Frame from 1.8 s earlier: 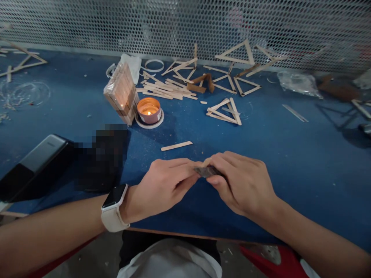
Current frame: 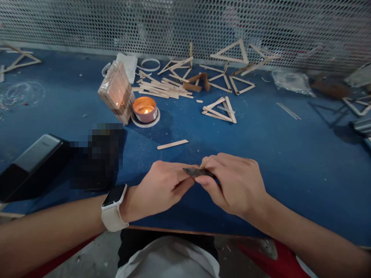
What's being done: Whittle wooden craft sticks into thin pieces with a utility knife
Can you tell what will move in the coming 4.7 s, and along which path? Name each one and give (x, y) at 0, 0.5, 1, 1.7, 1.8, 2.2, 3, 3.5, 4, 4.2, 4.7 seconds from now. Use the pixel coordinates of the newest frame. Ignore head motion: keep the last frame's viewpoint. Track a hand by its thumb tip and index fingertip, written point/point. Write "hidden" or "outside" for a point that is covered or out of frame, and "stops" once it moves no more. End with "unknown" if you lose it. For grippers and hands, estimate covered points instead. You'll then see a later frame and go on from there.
wooden craft stick: (198, 167) (194, 157) (197, 160) (195, 157) (199, 160) (196, 158) (202, 167) (194, 159) (197, 160) (201, 163) (196, 159)
yellow and black utility knife: (206, 174) (212, 166) (211, 168) (212, 165) (208, 169) (210, 167) (206, 175) (212, 167) (212, 168) (208, 172) (214, 168)
left hand: (196, 175)/(200, 181) (196, 168)/(193, 179) (195, 170)/(200, 176) (194, 168)/(195, 176) (196, 170)/(195, 179) (194, 170)/(192, 179) (198, 177)/(202, 179) (195, 169)/(196, 174) stops
right hand: (195, 176)/(201, 172) (202, 170)/(216, 173) (202, 173)/(213, 174) (201, 170)/(214, 172) (199, 172)/(208, 172) (199, 173)/(210, 173) (198, 185)/(207, 178) (203, 174)/(215, 175) (201, 172)/(212, 175) (199, 178)/(206, 174) (205, 170)/(216, 173)

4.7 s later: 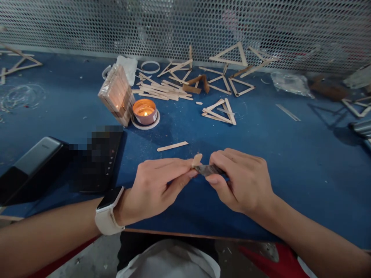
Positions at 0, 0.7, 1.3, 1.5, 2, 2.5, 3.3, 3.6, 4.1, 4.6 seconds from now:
wooden craft stick: (196, 161) (197, 163) (192, 156) (199, 161) (195, 160) (191, 162) (191, 159) stops
yellow and black utility knife: (213, 170) (212, 171) (212, 165) (207, 170) (214, 168) (218, 162) (215, 167) stops
left hand: (195, 171)/(196, 178) (193, 173)/(197, 178) (191, 167)/(191, 176) (195, 172)/(196, 180) (196, 171)/(198, 175) (193, 172)/(197, 174) (193, 168)/(198, 168) (193, 168)/(198, 177) (193, 167)/(199, 173) (192, 167)/(198, 172)
right hand: (204, 173)/(216, 175) (204, 178)/(215, 176) (204, 169)/(216, 173) (199, 175)/(209, 175) (204, 173)/(217, 175) (207, 161)/(221, 172) (207, 169)/(217, 177) stops

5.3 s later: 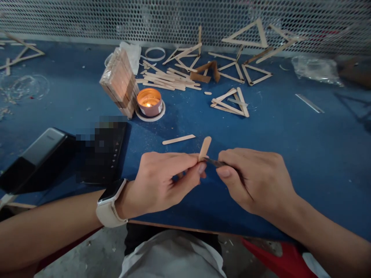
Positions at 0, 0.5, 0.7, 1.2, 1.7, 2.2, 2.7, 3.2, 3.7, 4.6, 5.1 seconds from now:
wooden craft stick: (203, 154) (201, 152) (202, 152) (200, 154) (198, 146) (201, 148) (203, 150) (204, 150) (207, 152) (206, 150) (206, 150)
yellow and black utility knife: (224, 164) (223, 162) (235, 162) (227, 186) (224, 182) (228, 183) (222, 169) (238, 185) (240, 183) (231, 181) (227, 175)
left hand: (201, 165)/(201, 179) (204, 165)/(209, 168) (206, 164)/(206, 170) (203, 164)/(189, 178) (199, 156)/(194, 168) (200, 157)/(196, 172) (197, 158)/(196, 169) (199, 160)/(196, 173) (204, 162)/(199, 176) (201, 161)/(199, 171) (199, 160)/(194, 173)
right hand: (215, 166)/(225, 175) (223, 164)/(226, 173) (228, 161)/(215, 157) (220, 165)/(201, 143) (215, 163)/(193, 148) (214, 166)/(191, 148) (216, 166)/(196, 151) (214, 164)/(197, 163) (219, 166)/(196, 156) (218, 166)/(197, 149) (218, 166)/(198, 149)

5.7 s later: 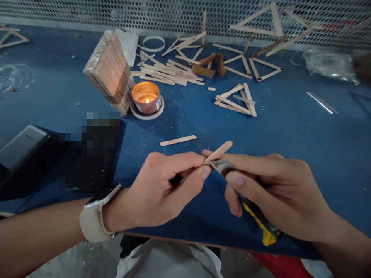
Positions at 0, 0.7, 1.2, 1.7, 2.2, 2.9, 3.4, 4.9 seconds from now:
yellow and black utility knife: (247, 203) (247, 208) (242, 206) (237, 197) (239, 205) (236, 197) (234, 192) (241, 206)
left hand: (207, 172)/(204, 186) (207, 174)/(211, 179) (206, 170)/(210, 177) (206, 168)/(207, 181) (208, 168)/(207, 183) (208, 167)/(205, 182) (207, 169)/(202, 186) (211, 171)/(207, 189)
right hand: (224, 173)/(196, 154) (226, 177)/(198, 154) (223, 178)/(199, 152) (223, 178)/(201, 154) (227, 179)/(204, 155) (227, 177)/(205, 155) (226, 179)/(207, 156) (228, 178)/(202, 156)

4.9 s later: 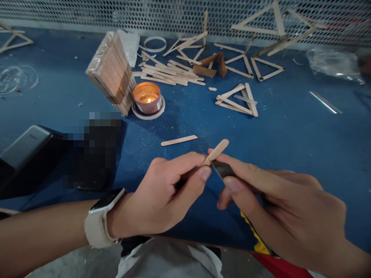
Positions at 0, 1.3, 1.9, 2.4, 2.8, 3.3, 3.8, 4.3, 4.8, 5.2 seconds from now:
wooden craft stick: (212, 157) (213, 155) (211, 162) (213, 169) (212, 168) (212, 165) (216, 167) (218, 170) (219, 169) (216, 169)
yellow and black utility knife: (241, 207) hidden (231, 191) (229, 183) (243, 211) (238, 213) (238, 216) (238, 216) (238, 215) (236, 212)
left hand: (211, 172)/(207, 190) (211, 162)/(221, 167) (219, 183)/(213, 188) (222, 188)/(209, 198) (218, 187)/(206, 199) (215, 185)/(200, 199) (215, 185)/(199, 202) (215, 186)/(202, 203) stops

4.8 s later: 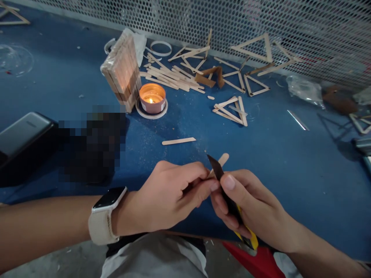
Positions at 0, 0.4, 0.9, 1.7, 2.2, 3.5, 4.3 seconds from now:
wooden craft stick: (217, 167) (215, 167) (215, 168) (207, 150) (208, 156) (213, 165) (216, 168)
left hand: (213, 183)/(202, 196) (214, 181)/(203, 194) (214, 178)/(203, 190) (211, 166)/(205, 179) (210, 170)/(202, 186) (214, 179)/(202, 194) (216, 182)/(206, 190)

